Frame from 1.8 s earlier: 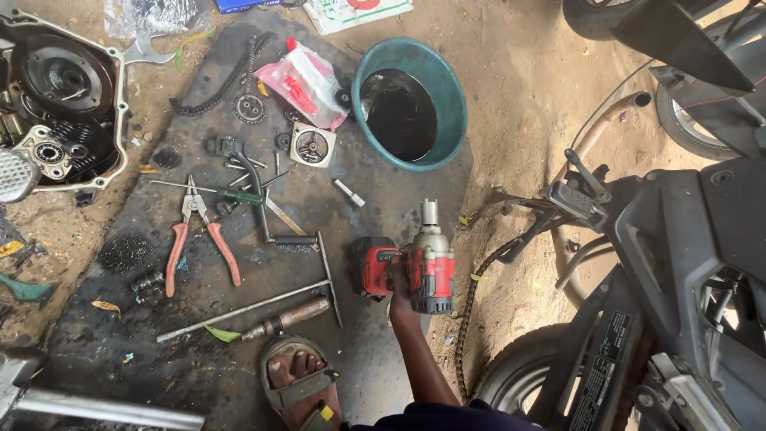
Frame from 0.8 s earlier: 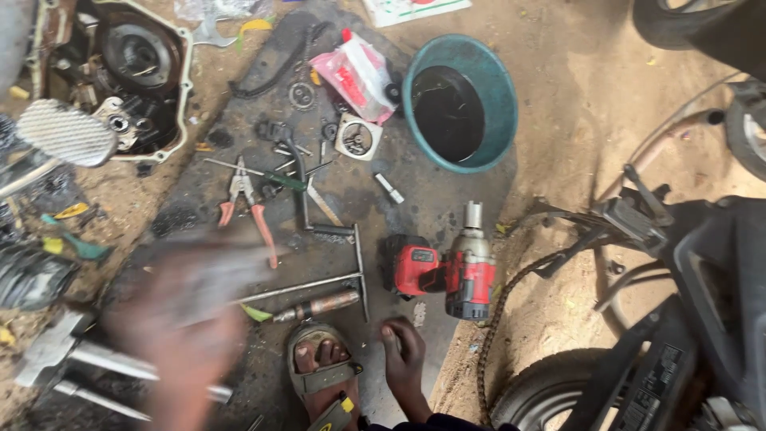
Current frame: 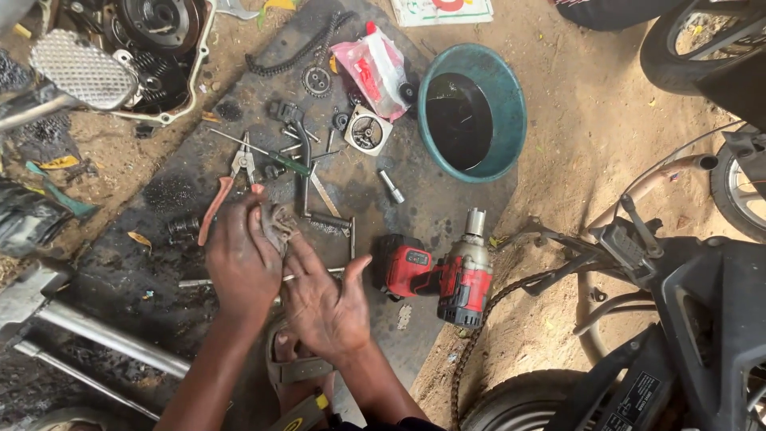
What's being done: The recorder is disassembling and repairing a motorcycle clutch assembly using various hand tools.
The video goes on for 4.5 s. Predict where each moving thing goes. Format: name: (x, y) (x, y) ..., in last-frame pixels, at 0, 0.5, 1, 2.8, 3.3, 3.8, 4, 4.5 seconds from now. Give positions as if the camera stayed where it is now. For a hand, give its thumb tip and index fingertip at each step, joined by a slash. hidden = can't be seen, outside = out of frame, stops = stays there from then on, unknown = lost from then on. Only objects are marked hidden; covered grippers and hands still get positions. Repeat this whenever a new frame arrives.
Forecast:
red cordless impact wrench: (452, 278) (452, 278) (452, 278) (452, 278) (440, 257) (430, 238) (365, 235) (21, 163)
grey rag: (278, 225) (341, 278) (275, 240) outside outside outside outside outside
left hand: (269, 212)/(272, 208) (332, 263)/(327, 258) (240, 214)/(232, 206) outside outside outside outside outside
right hand: (371, 248)/(294, 227) (398, 226)/(351, 174) (336, 296)/(277, 256) unknown

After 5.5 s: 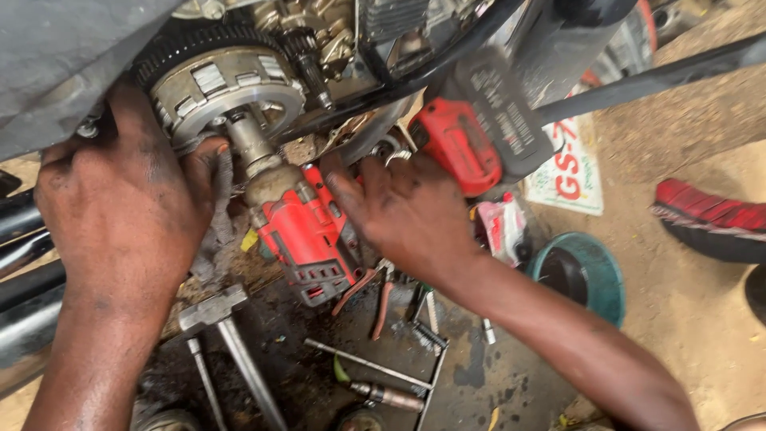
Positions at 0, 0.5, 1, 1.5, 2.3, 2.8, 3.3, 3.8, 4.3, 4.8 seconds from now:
red cordless impact wrench: (321, 215) (338, 209) (341, 211) (346, 210) (339, 203) (330, 202) (328, 204) (350, 211) (472, 308) (523, 414)
grey rag: (221, 221) (220, 212) (223, 216) (224, 220) (229, 210) (227, 211) (234, 212) (213, 204) hidden hidden
left hand: (206, 147)/(126, 98) (193, 139)/(142, 111) (190, 145)/(132, 87) (184, 153)/(128, 79) (199, 151)/(158, 119) (173, 158)/(153, 131) (194, 147)/(145, 101) (202, 148)/(138, 108) unknown
right hand: (373, 180)/(340, 152) (364, 194)/(343, 159) (366, 199)/(345, 160) (367, 199)/(345, 162) (361, 196)/(341, 170) (361, 197)/(344, 175) (365, 201)/(349, 175) (370, 206)/(356, 167) (450, 310)/(459, 263) (491, 391)/(502, 388)

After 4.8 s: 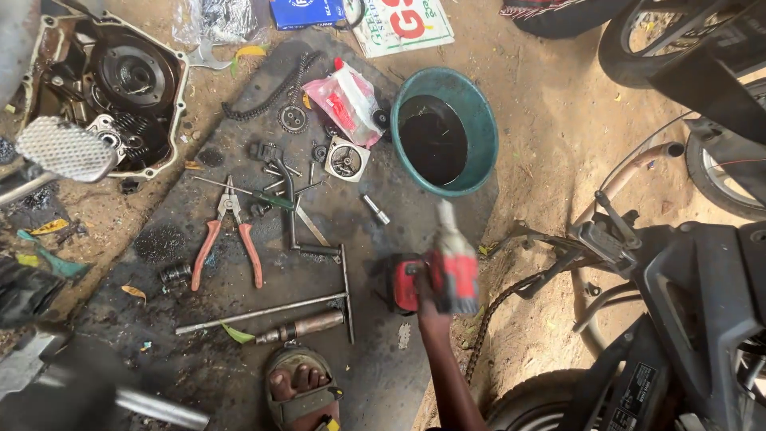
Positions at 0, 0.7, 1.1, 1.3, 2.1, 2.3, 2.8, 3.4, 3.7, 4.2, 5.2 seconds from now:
red cordless impact wrench: (443, 273) (480, 285) stops
dark coil clutch spring: hidden hidden hidden hidden (229, 156) (235, 161) (253, 178) (273, 198) (271, 178) (183, 173) outside
dark coil clutch spring: hidden hidden hidden hidden hidden hidden hidden hidden (240, 229) outside outside
right hand: (417, 266)/(426, 258) (405, 345)/(426, 336) (269, 226)/(270, 216) (213, 132)/(209, 115) (234, 139)/(244, 141) (243, 134)/(241, 132) (247, 161)/(240, 163) (268, 196)/(266, 187) (268, 191)/(262, 168) outside outside

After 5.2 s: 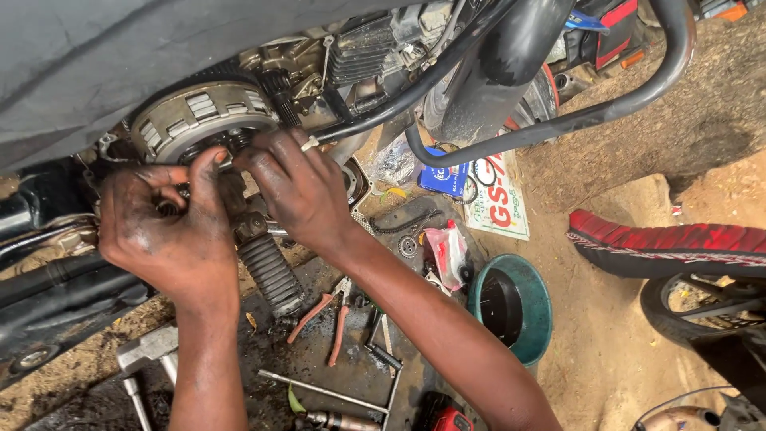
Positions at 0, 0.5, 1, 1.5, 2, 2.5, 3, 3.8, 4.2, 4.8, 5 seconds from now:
square clutch lifter plate with bearing: (302, 209) (302, 209) (302, 209) (302, 209) (302, 209) (302, 209) (302, 209) (302, 209) (313, 206) (320, 234) (323, 245)
dark coil clutch spring: (175, 198) (212, 240) (231, 188) (250, 136) (233, 134) (216, 132) stops
dark coil clutch spring: (165, 208) (179, 241) (192, 274) (205, 307) (221, 287) (199, 198) (214, 165) (240, 156) (242, 151) (220, 162) (209, 171)
left hand: (212, 166)/(189, 196) (214, 242)/(186, 215) (249, 289)/(232, 247) (224, 304)/(211, 275) (237, 298)/(201, 273) (218, 192)/(201, 182) (208, 179)/(211, 177) (233, 182)/(232, 178) (232, 187)/(234, 180) (213, 202)/(203, 196) (199, 212)/(186, 211)
right hand: (248, 172)/(245, 158) (234, 214)/(243, 201) (270, 316)/(227, 294) (249, 168)/(264, 149) (231, 148)/(240, 133) (265, 169)/(272, 155) (349, 176)/(350, 171) (314, 216)/(325, 185) (319, 199)/(320, 185) (340, 215)/(338, 205) (350, 236)/(344, 219)

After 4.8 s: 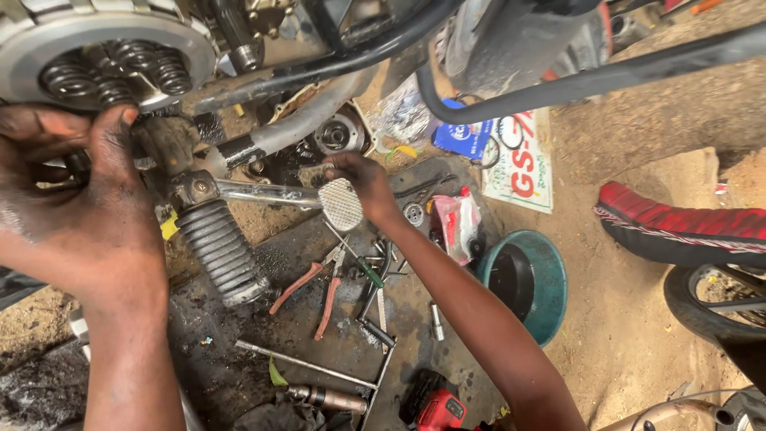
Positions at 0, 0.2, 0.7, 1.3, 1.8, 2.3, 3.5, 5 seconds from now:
square clutch lifter plate with bearing: (304, 194) (305, 208) (309, 249) (278, 270) (281, 261) (265, 275) (287, 285) (275, 271)
dark coil clutch spring: (114, 92) (105, 104) (144, 79) (144, 79) (144, 79) (144, 79) hidden hidden
left hand: (114, 149)/(92, 140) (100, 162)/(76, 159) (271, 284)/(255, 277) (260, 285)/(258, 274) (255, 281)/(255, 263) (249, 283)/(239, 264) (278, 286)/(275, 264) (271, 275)/(270, 262)
right hand: (327, 176)/(325, 164) (336, 202)/(331, 181) (318, 240)/(315, 227) (305, 175)/(303, 161) (307, 173)/(311, 164) (301, 202)/(301, 193) (295, 282)/(292, 259) (302, 263)/(296, 247)

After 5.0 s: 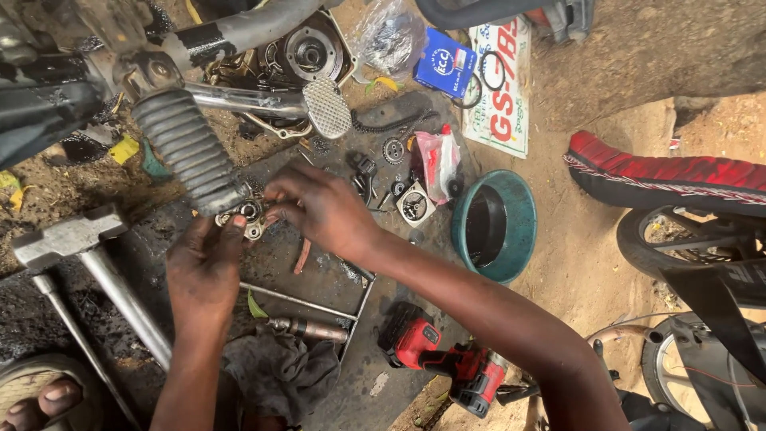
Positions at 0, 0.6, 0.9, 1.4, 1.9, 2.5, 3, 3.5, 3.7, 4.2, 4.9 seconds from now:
square clutch lifter plate with bearing: (244, 217) (210, 217) (207, 210) (244, 209) (265, 183) hidden hidden hidden (257, 221) (176, 161) (149, 100)
small steel bolt: (262, 199) (266, 202) (268, 203) (271, 205) hidden hidden hidden hidden hidden hidden (95, 77)
left hand: (240, 221)/(238, 207) (224, 220)/(217, 199) (222, 220)/(211, 201) (237, 216)/(228, 203) (265, 230)/(260, 218) unknown
right hand: (275, 209)/(268, 191) (281, 91)/(283, 85) (290, 91)/(294, 70) (281, 210)/(276, 195) (312, 261)/(291, 216) (313, 242)/(313, 208) (337, 238)/(334, 231) (350, 251)/(354, 236) (318, 233)/(309, 214) (210, 197)/(174, 135) (197, 104)/(148, 48)

